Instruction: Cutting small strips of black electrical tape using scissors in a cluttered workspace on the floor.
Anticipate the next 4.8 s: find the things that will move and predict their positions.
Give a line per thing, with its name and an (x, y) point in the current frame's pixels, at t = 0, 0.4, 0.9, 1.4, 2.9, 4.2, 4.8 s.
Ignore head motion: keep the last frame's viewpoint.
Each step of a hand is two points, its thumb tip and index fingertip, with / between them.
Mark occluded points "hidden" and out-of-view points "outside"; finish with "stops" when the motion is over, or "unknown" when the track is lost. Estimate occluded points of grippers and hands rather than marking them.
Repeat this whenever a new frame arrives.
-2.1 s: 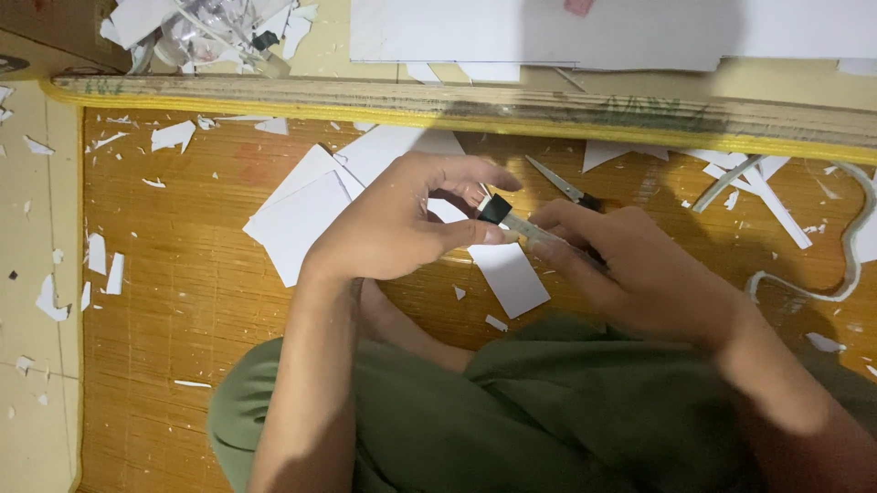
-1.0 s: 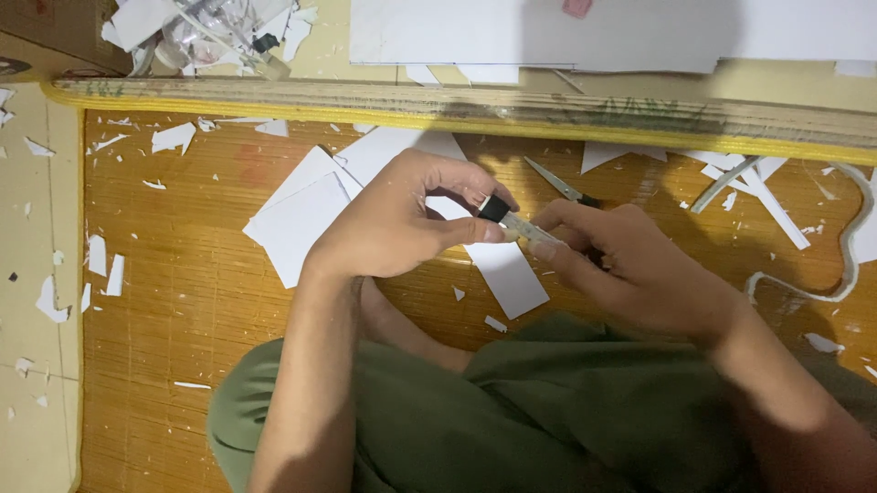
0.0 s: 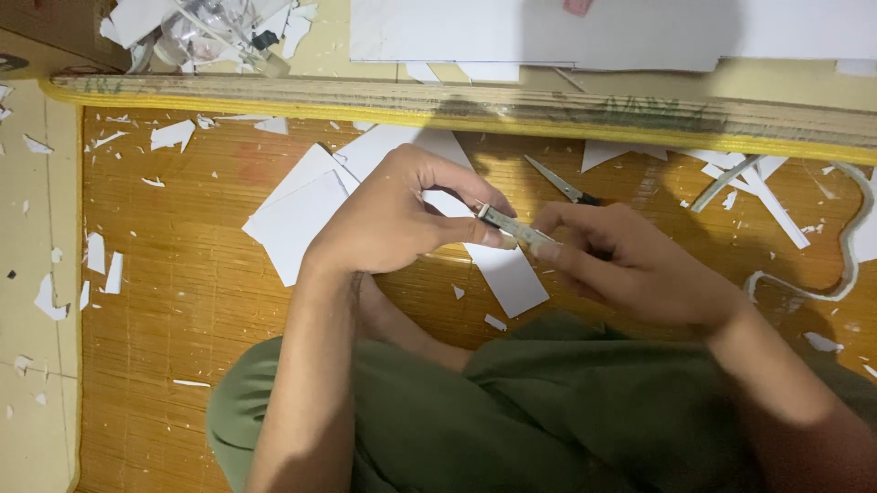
white electrical cable: (522, 230) (526, 225) (543, 205) (546, 185) (744, 287) (742, 341) (643, 253)
left hand: (498, 239)/(504, 216) (501, 231)/(508, 208) (502, 199)/(499, 164) (515, 210)/(520, 178) (520, 158)/(522, 157) (517, 171)/(533, 152) (421, 121)/(443, 103)
right hand: (542, 256)/(523, 266) (556, 243)/(544, 262) (573, 221)/(554, 239) (558, 222)/(547, 217) (533, 202)/(527, 159) (520, 208)/(537, 168) (617, 10)/outside

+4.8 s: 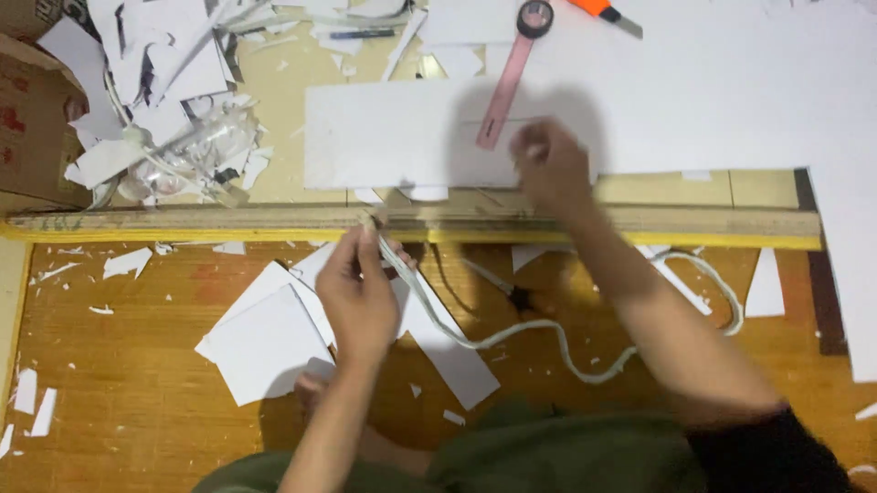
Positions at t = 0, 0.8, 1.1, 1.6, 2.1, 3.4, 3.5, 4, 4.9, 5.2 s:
white electrical cable: (555, 327) (517, 317) (526, 333) (544, 337) (579, 383) (668, 390) (669, 387) (672, 393) outside hidden
black electrical tape roll: (534, 18) (525, 93) (500, 133) (489, 205) (481, 287) (452, 307) (452, 309) (448, 311) outside hidden
left hand: (374, 236)/(391, 222) (373, 221)/(402, 216) (366, 226)/(397, 214) (412, 229)/(404, 216) (455, 268)/(458, 269) (439, 296)/(459, 257) (430, 273)/(448, 252) (432, 274)/(453, 261) outside/(517, 458) outside
right hand: (516, 149)/(522, 138) (529, 88)/(555, 73) (517, 134)/(538, 104) (488, 202)/(487, 187) (488, 286)/(473, 276) (450, 330)/(450, 316) (443, 326)/(445, 315) (447, 329)/(446, 324) outside outside

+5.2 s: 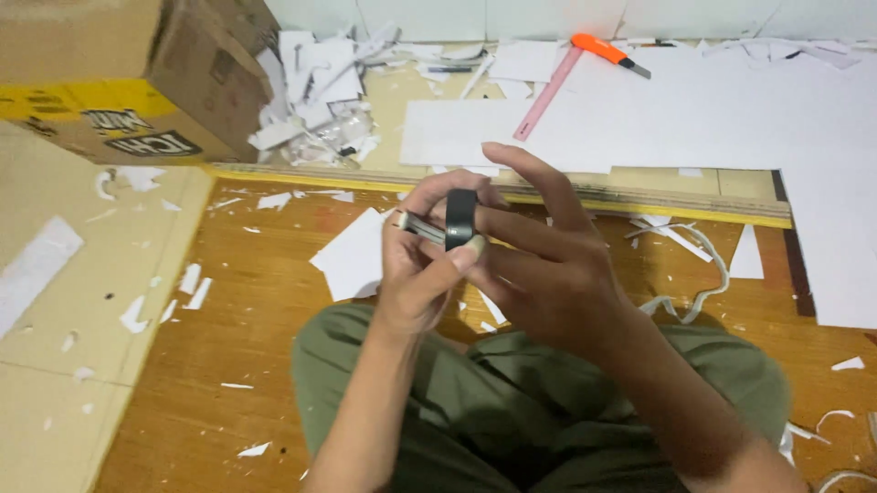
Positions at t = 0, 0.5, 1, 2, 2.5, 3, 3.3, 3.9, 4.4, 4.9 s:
white electrical cable: (666, 304) (375, 278) (601, 325) (445, 316) (538, 293) (445, 262) (439, 252) (560, 221) (553, 242) (546, 233)
black electrical tape roll: (460, 219) (495, 260) (436, 295) (320, 183) (336, 112) (437, 202) (420, 196) (402, 196) stops
left hand: (469, 256)/(476, 183) (97, 318)/(181, 272) (384, 275)/(382, 248) (272, 189)/(319, 184) (291, 126)/(338, 111) (411, 201)/(430, 208) (399, 199)/(411, 212) (367, 176)/(397, 182) (355, 183)/(387, 177) (386, 201)/(405, 162)
right hand: (462, 258)/(478, 263) (474, 280)/(491, 272) (469, 293)/(442, 312) outside (451, 430)/(413, 383) (443, 240)/(437, 210) (423, 220)/(420, 219) (408, 233)/(406, 203) (411, 226)/(410, 200) (423, 216)/(413, 198)

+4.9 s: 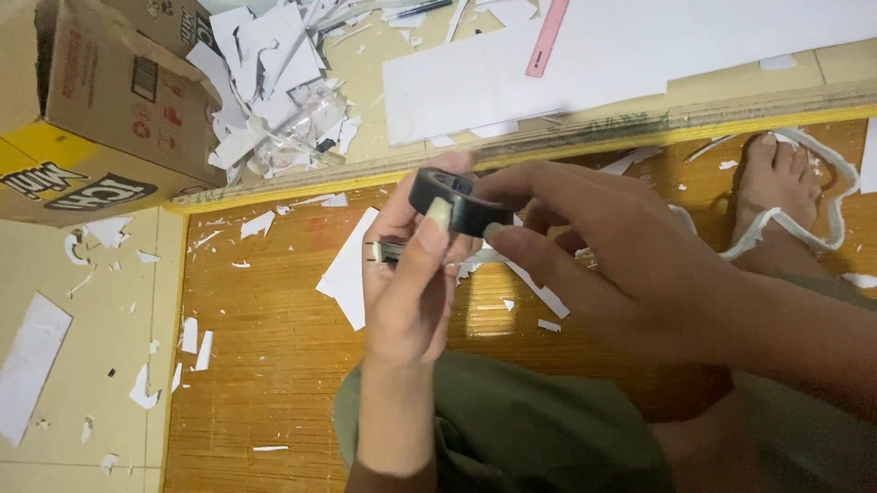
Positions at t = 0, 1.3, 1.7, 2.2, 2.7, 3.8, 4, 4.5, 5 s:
white electrical cable: (733, 252) (748, 236) (750, 239) (753, 236) (751, 236) (575, 231) (581, 231) (580, 239) (573, 251)
black electrical tape roll: (459, 204) (460, 219) (463, 215) (469, 211) (471, 213) (526, 203) (529, 207) (530, 211) (527, 223)
left hand: (443, 224)/(459, 156) (427, 208)/(492, 184) (421, 199)/(497, 188) (430, 192)/(514, 190) (428, 192)/(514, 193) (479, 210)/(477, 202) (482, 210)/(479, 204) (491, 207)/(483, 205) (483, 203)/(489, 207)
right hand: (506, 242)/(480, 210) (484, 259)/(481, 251) (487, 255)/(476, 244) (492, 252)/(483, 234) (493, 237)/(492, 235) (521, 252)/(520, 227) (522, 258)/(519, 233) (518, 252)/(527, 240) (523, 270)/(518, 235)

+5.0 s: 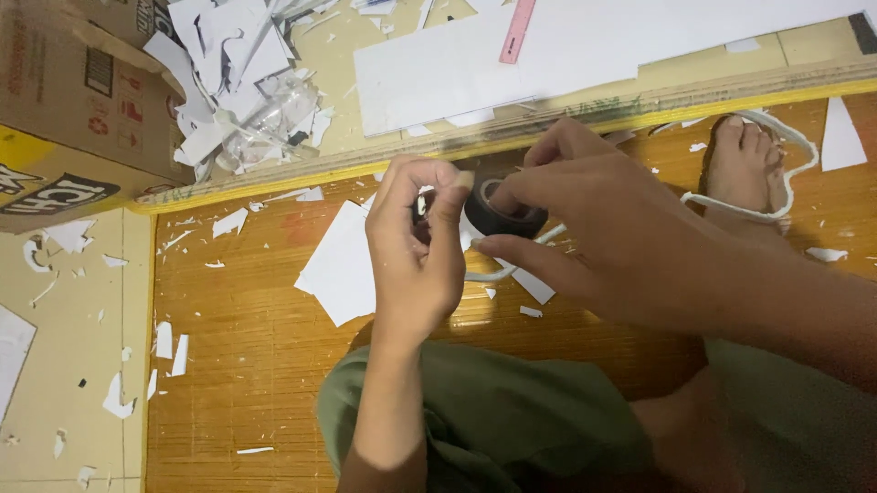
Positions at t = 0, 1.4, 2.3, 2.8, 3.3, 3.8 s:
white electrical cable: (551, 234) (514, 242) (775, 190) (517, 246) outside hidden
black electrical tape roll: (504, 207) (522, 196) (540, 215) (473, 213) hidden hidden
left hand: (458, 187)/(465, 191) (498, 225)/(487, 181) (546, 247)/(511, 208) (468, 241)/(430, 219) (150, 476)/outside unknown
right hand: (501, 255)/(496, 219) (535, 206)/(510, 213) (554, 228)/(530, 188) (490, 164)/(451, 166) unknown

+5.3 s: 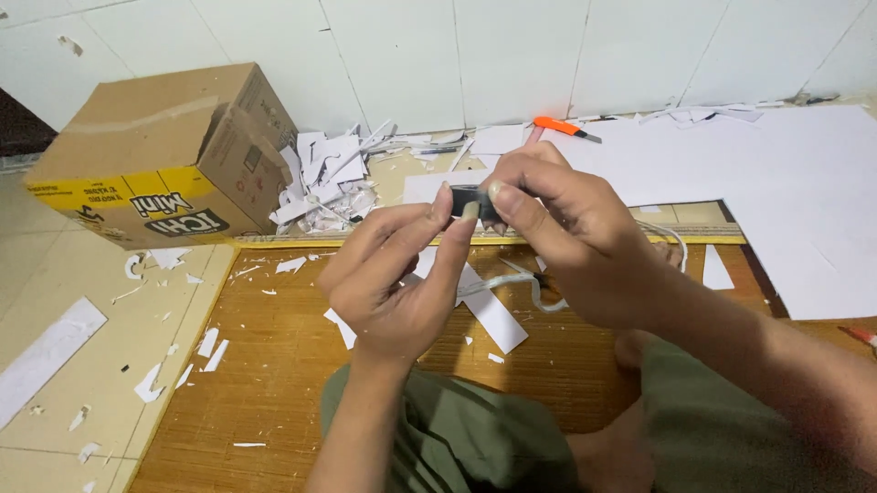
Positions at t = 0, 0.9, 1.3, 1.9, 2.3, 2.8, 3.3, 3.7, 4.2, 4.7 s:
white electrical cable: (514, 279) (520, 278) (517, 279) (517, 280) (527, 283) (539, 275) (539, 279) (542, 284) stops
black electrical tape roll: (473, 203) (484, 214) (489, 217) (498, 218) (525, 233) (530, 241) (531, 242) (515, 247) (494, 241) (503, 222)
left hand: (465, 220)/(448, 205) (474, 232)/(456, 213) (483, 237)/(464, 224) (478, 234)/(472, 231) (498, 243)/(503, 213) (513, 265)/(503, 240) (488, 261)/(499, 244) (492, 258)/(487, 247) (508, 276)/(472, 221) (503, 251)/(479, 186)
right hand: (507, 201)/(485, 215) (513, 207)/(491, 230) (520, 208)/(493, 237) (533, 207)/(505, 244) (547, 210)/(517, 254) (554, 208)/(534, 273) (545, 215)/(533, 272) (527, 223)/(515, 265) (524, 224)/(510, 255) (542, 219)/(513, 231)

